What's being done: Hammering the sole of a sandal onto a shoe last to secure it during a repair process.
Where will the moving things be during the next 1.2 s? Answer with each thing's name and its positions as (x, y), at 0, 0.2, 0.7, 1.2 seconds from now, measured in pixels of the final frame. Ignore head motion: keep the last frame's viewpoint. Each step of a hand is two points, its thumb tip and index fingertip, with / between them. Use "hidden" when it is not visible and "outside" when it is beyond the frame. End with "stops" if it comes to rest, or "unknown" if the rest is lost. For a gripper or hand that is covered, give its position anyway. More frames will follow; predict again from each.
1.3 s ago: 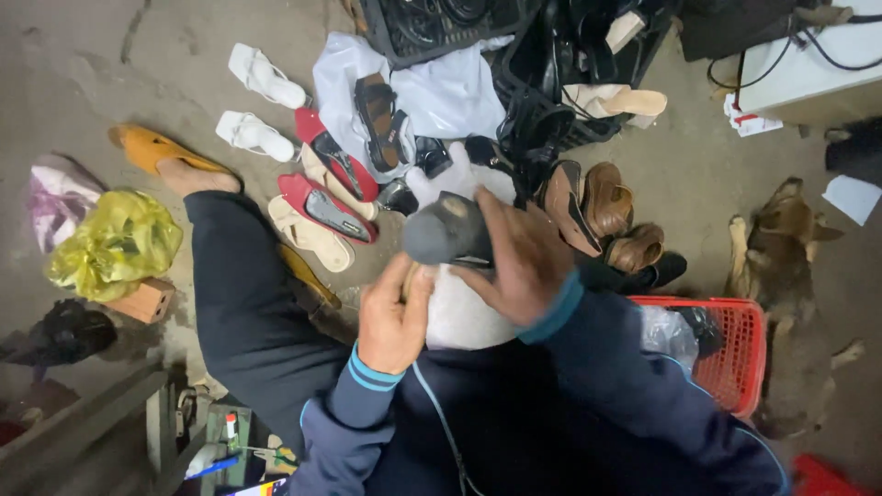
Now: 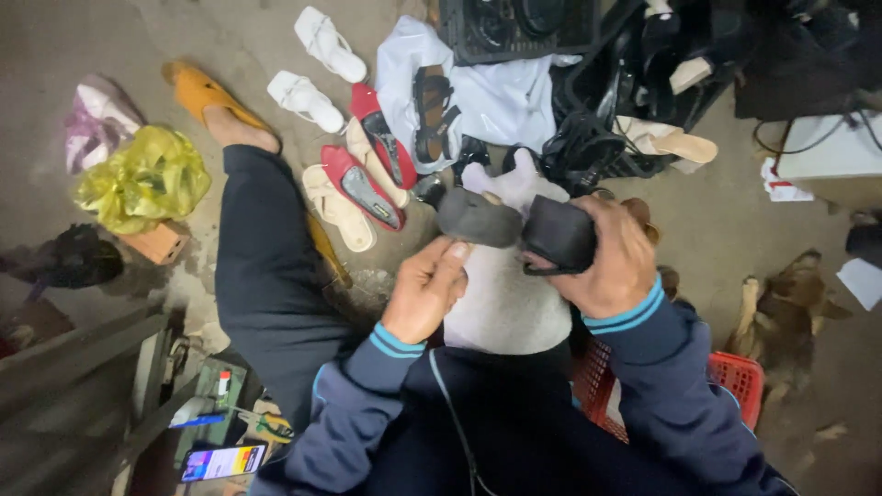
gray-headed hammer with wooden handle: (477, 222) (419, 202) (498, 240) (354, 178)
black thick-soled sandal: (558, 234) (604, 253) (602, 271) (602, 232)
left hand: (461, 244)/(474, 268) (405, 241)/(433, 284) (467, 273)/(464, 296) (360, 213)/(378, 233)
right hand: (541, 242)/(577, 200) (561, 291)/(647, 228) (596, 320)/(677, 282) (626, 276)/(693, 248)

